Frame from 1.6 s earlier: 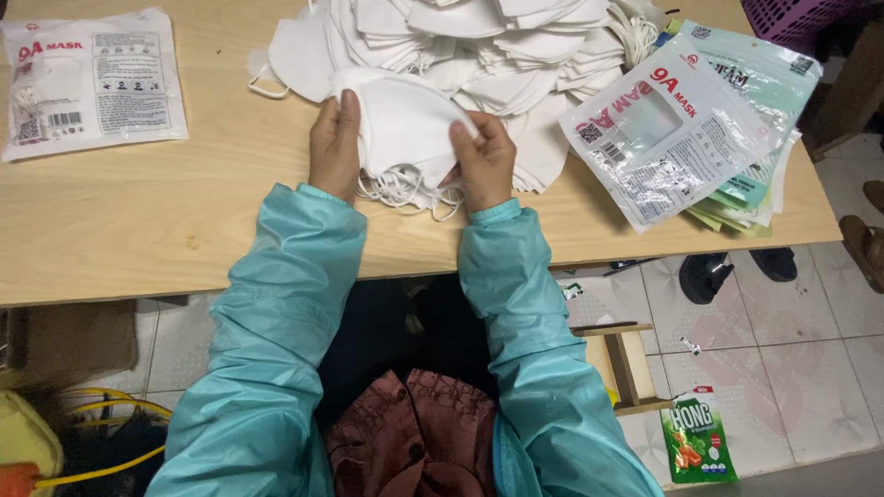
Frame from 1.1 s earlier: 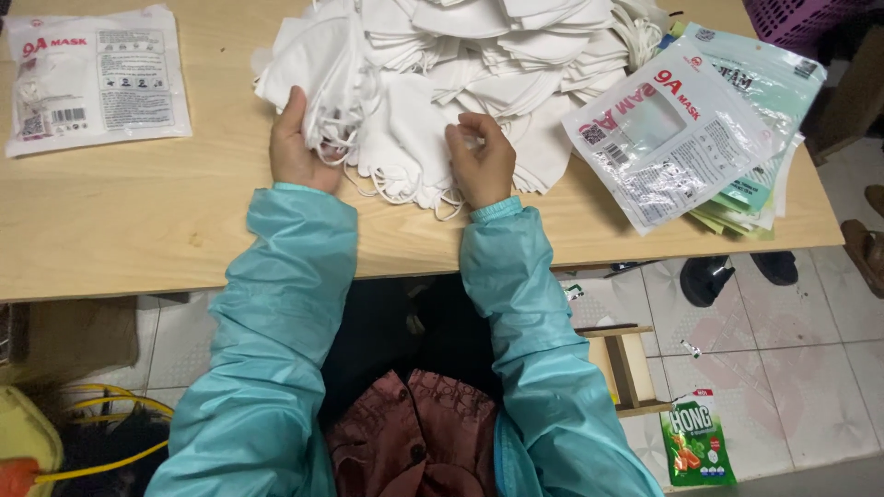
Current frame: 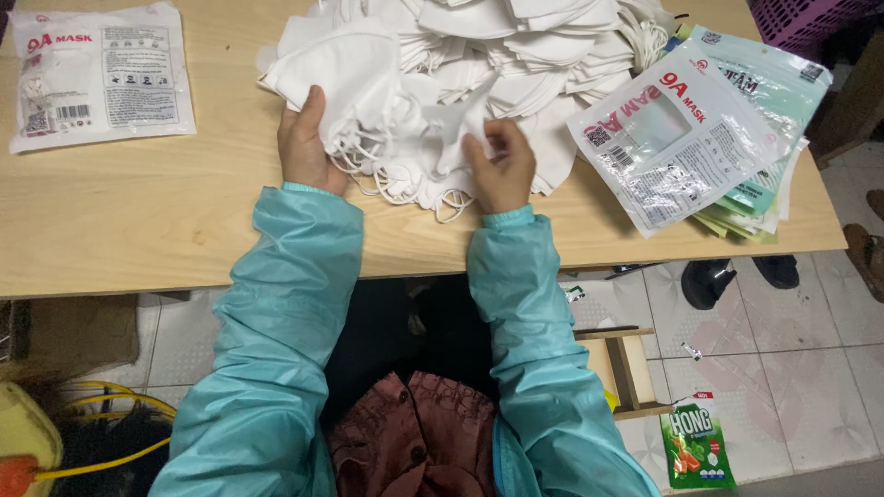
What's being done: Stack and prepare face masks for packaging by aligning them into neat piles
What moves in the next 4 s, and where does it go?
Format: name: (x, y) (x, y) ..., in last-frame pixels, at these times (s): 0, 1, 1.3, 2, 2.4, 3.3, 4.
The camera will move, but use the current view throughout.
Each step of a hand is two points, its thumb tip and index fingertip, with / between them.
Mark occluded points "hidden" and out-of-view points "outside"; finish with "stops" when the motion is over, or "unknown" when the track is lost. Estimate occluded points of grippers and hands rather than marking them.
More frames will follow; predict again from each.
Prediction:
stack of white face masks: (341, 86) (330, 78) (328, 78) (383, 116) (350, 90) (391, 124) (338, 83)
white folded face mask: hidden (417, 133) (417, 131) (402, 114) hidden hidden hidden
left hand: (319, 87)/(313, 66) (306, 85)/(308, 65) (303, 85)/(311, 64) (367, 99)/(360, 83) (327, 87)/(318, 66) (356, 92)/(366, 93) (307, 85)/(307, 61)
right hand: (469, 136)/(479, 134) (429, 149)/(459, 119) (441, 136)/(451, 132) (443, 115)/(455, 118) (427, 153)/(446, 135) (440, 109)/(446, 107) (430, 112)/(439, 104)

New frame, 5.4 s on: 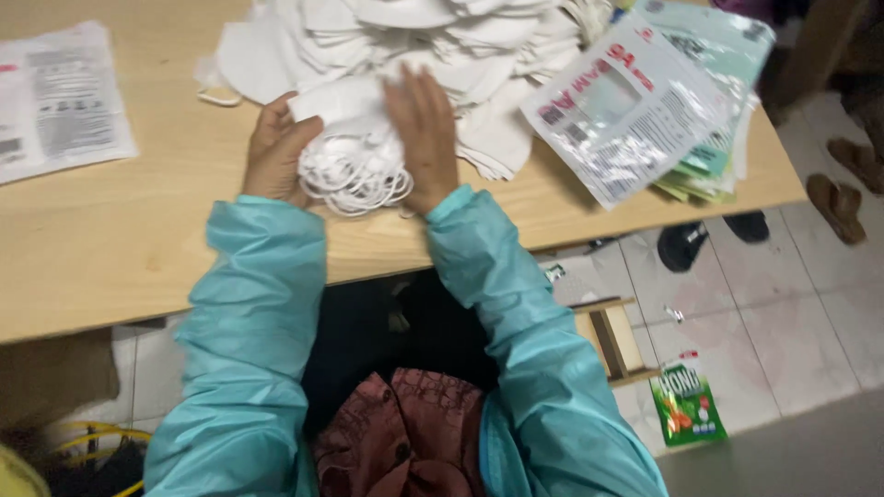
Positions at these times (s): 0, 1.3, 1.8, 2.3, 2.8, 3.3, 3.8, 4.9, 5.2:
stack of white face masks: (352, 135) (344, 120) (359, 118) (359, 144) (335, 104) (340, 114) stops
left hand: (318, 122)/(295, 95) (301, 94)/(314, 80) (369, 161)/(333, 69) (367, 163)/(361, 124) (332, 84)/(340, 71) (325, 94)/(350, 75) (332, 94)/(345, 75) stops
right hand: (362, 136)/(386, 80) (355, 156)/(360, 126) (370, 150)/(365, 126) (360, 162)/(363, 139) (385, 115)/(374, 109) (385, 121)/(397, 66) (389, 120)/(379, 112) (384, 128)/(376, 111) (381, 129)/(373, 111)

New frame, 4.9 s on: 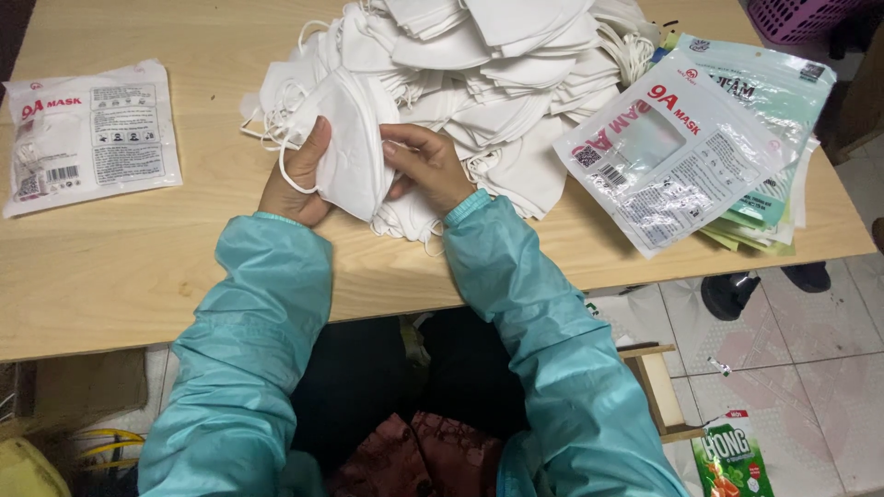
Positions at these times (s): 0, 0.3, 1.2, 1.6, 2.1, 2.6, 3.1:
left hand: (330, 118)/(344, 98) (333, 118)/(348, 98) (333, 117)/(349, 96) (337, 116)/(350, 94) (347, 118)/(356, 96) (349, 119)/(356, 100) (350, 120)/(322, 94)
right hand: (385, 150)/(378, 131) (381, 151)/(375, 131) (380, 157)/(377, 131) (381, 149)/(378, 114) (390, 136)/(394, 95) (393, 135)/(391, 112) (377, 158)/(386, 113)

